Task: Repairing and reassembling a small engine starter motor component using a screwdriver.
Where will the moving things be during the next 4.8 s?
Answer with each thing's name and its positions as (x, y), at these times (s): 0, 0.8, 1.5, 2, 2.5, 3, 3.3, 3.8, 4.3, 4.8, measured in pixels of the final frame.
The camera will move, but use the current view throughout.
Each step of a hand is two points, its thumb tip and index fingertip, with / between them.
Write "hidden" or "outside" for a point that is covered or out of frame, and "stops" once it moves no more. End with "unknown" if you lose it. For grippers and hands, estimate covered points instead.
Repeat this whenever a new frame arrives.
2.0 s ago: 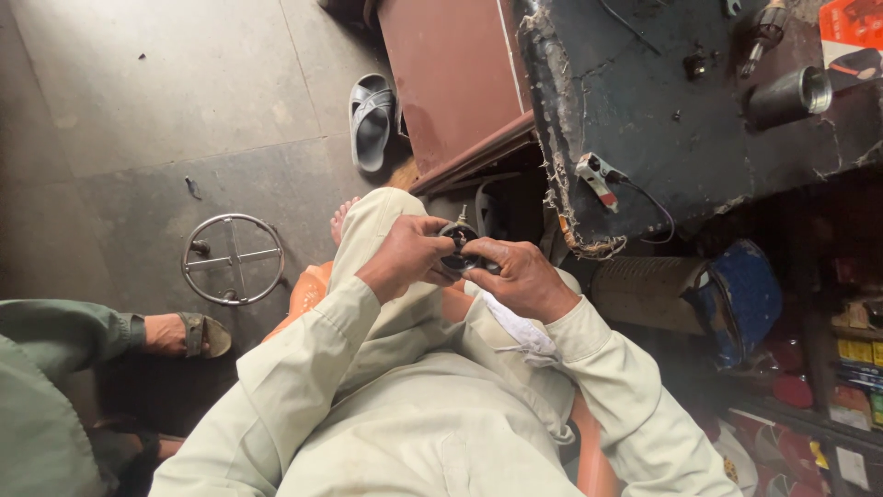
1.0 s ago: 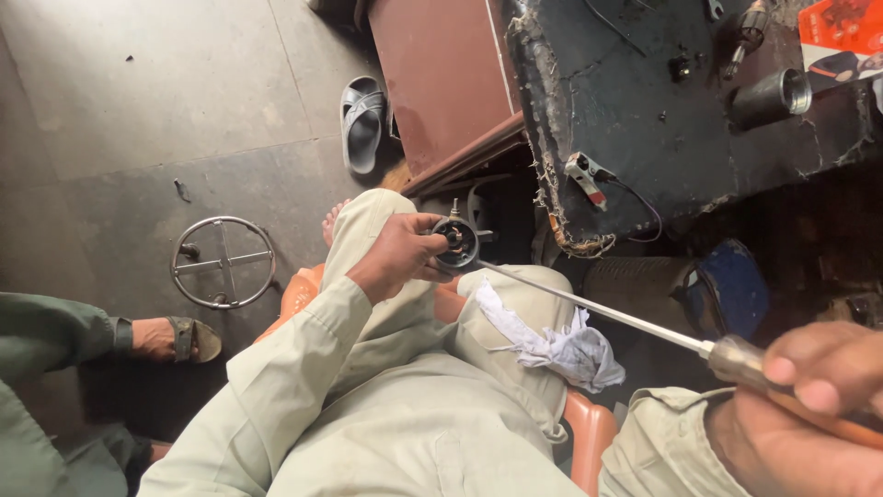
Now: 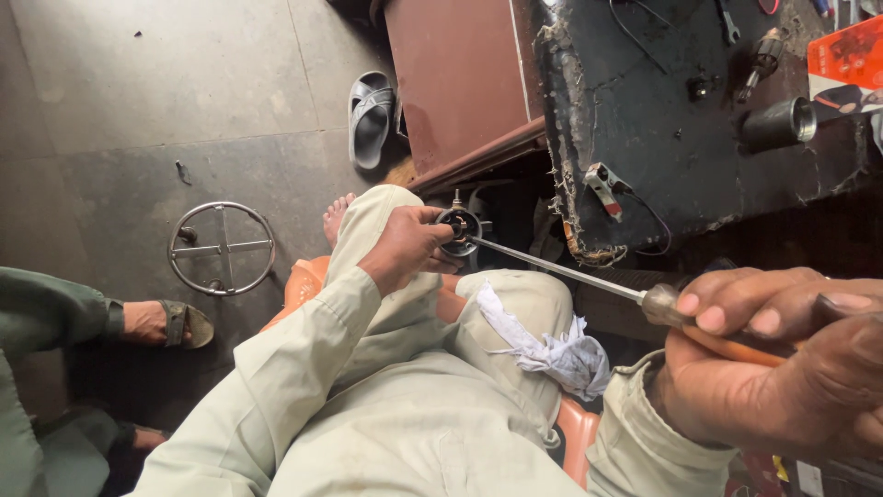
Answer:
long orange-handled screwdriver: (654, 301) (623, 268) (688, 317) (486, 269) (487, 264) (486, 264) (484, 265) (482, 260) (509, 261) (484, 260)
right hand: (841, 353)/(797, 309) (708, 376)/(783, 340) (708, 301)/(749, 239) (472, 270)/(472, 232) (469, 273)/(467, 251) (466, 273)/(467, 251) (464, 271)/(466, 243) (463, 268)/(465, 242) (483, 267)/(481, 240) (466, 271)/(466, 246)

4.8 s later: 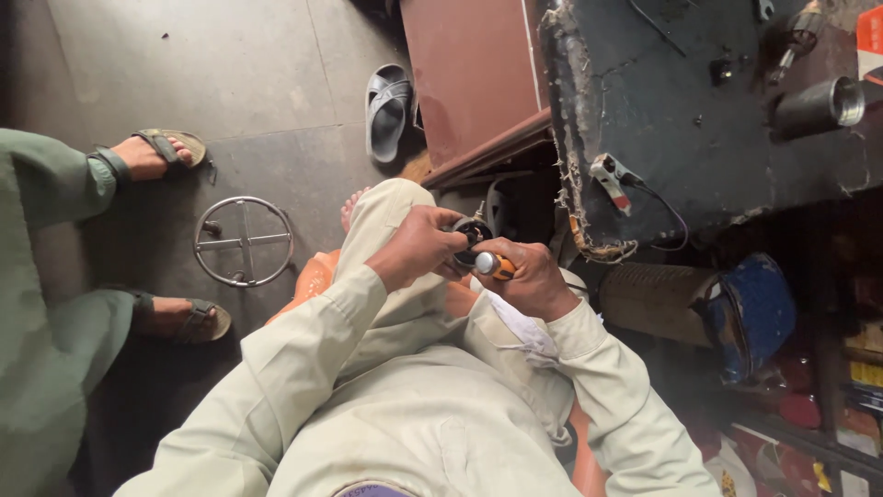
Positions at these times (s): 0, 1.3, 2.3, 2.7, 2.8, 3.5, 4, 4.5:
round metal starter motor end cap: (470, 239) (460, 227) (460, 222) (457, 222) stops
long orange-handled screwdriver: (495, 265) (683, 384) (635, 350) (631, 350) (630, 348) (622, 342) stops
left hand: (465, 241)/(474, 234) (458, 228)/(464, 214) (457, 225)/(463, 213) (456, 226)/(461, 213) stops
right hand: (477, 276)/(476, 250) (736, 457)/(812, 435) (679, 408)/(759, 402) (671, 403)/(761, 400) (674, 402)/(763, 403) (655, 388)/(741, 356) (666, 396)/(778, 366) (642, 380)/(713, 362)

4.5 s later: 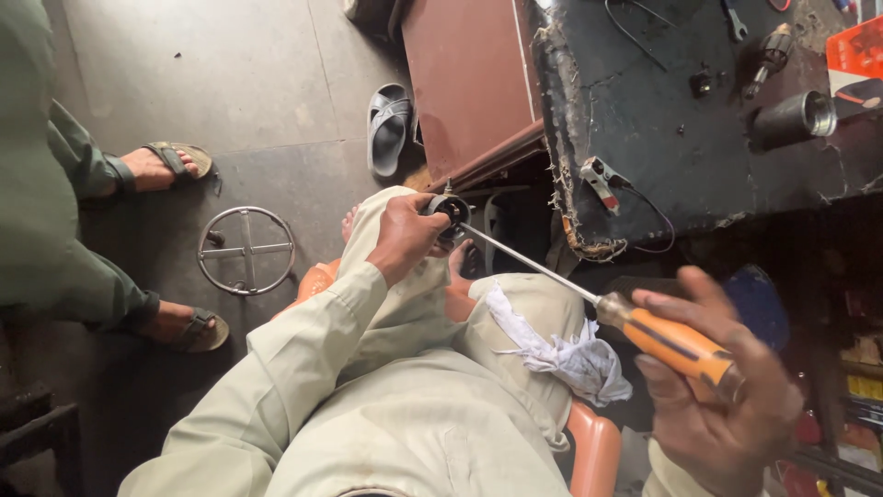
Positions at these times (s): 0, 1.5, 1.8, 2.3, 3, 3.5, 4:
round metal starter motor end cap: (447, 215) (450, 215) (447, 216) (443, 210) (439, 199) (442, 205) (449, 197)
long orange-handled screwdriver: (600, 302) (599, 299) (591, 301) (697, 340) (783, 177) (755, 146) (748, 124)
left hand: (446, 218)/(450, 207) (449, 217)/(454, 205) (448, 218)/(454, 205) (442, 211)/(448, 205) (435, 196)/(441, 188) (439, 201)/(447, 190) (446, 195)/(457, 184)
right hand: (623, 338)/(685, 309) (628, 359)/(686, 319) (613, 362)/(682, 326) (731, 407)/(835, 379) (823, 244)/(826, 259) (762, 196)/(786, 208) (679, 252)/(720, 234)

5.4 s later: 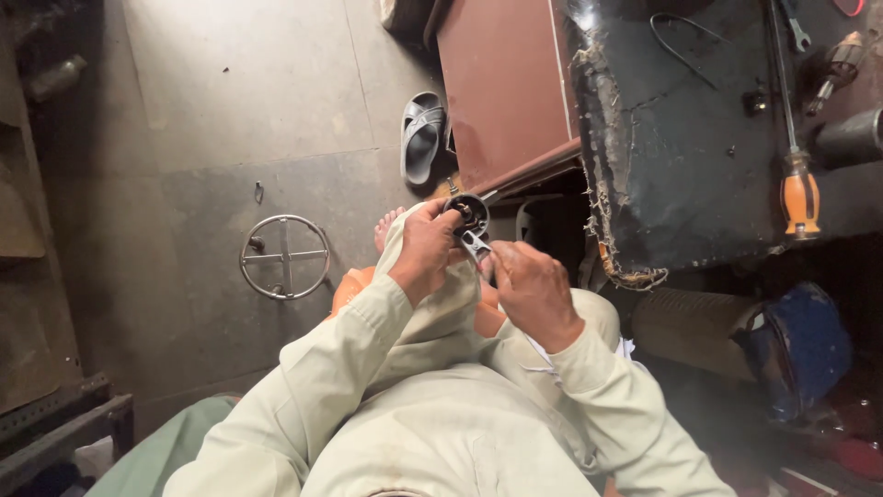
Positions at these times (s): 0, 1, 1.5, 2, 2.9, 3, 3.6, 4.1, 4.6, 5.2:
round metal starter motor end cap: (466, 215) (461, 220) (471, 228) (472, 226) (470, 225) (469, 226) (477, 233) (475, 237) stops
left hand: (461, 213)/(465, 202) (459, 218)/(460, 208) (466, 225)/(473, 218) (470, 228)/(474, 211) (468, 225)/(472, 205) (466, 226)/(471, 206) (473, 232)/(481, 213) (469, 236)/(480, 226) stops
right hand: (492, 257)/(492, 261) (482, 279)/(492, 248) (497, 262)/(507, 262) (491, 257)/(504, 261) (498, 248)/(505, 257) (497, 248)/(505, 256) (511, 255)/(518, 266) (507, 267)/(512, 266) stops

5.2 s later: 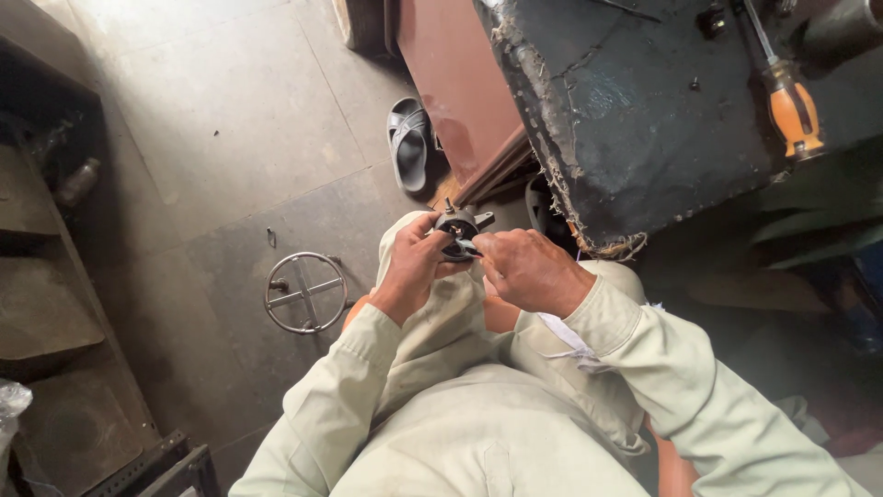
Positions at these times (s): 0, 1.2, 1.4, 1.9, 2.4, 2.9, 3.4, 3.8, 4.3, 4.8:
metal alligator clip with wire: (469, 247) (459, 247) (459, 248) (461, 251) (494, 283) (473, 273) (462, 260) (464, 253) (467, 259) (467, 271)
right hand: (483, 263)/(485, 253) (480, 255)/(484, 255) (473, 262)/(480, 254) (471, 264)/(481, 255) (496, 300)/(497, 276) (471, 282)/(476, 282) (468, 266)/(467, 291) (469, 258)/(468, 288) (477, 257)/(475, 250) (474, 252)/(529, 236)

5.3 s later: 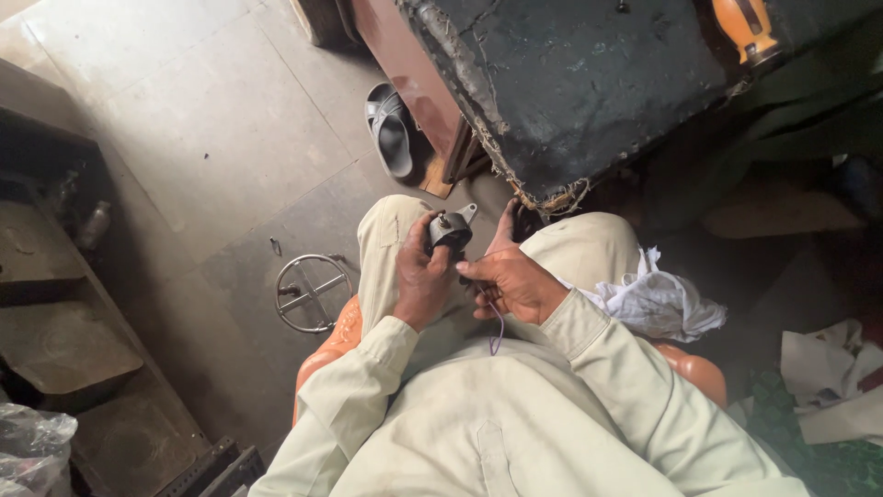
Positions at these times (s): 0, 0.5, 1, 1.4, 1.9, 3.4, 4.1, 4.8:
right hand: (464, 263)/(469, 280) (476, 265)/(479, 288) (474, 274)/(475, 291) (476, 272)/(473, 292) (482, 272)/(486, 295) (478, 290)/(475, 294) (478, 274)/(483, 296) (480, 270)/(482, 287)

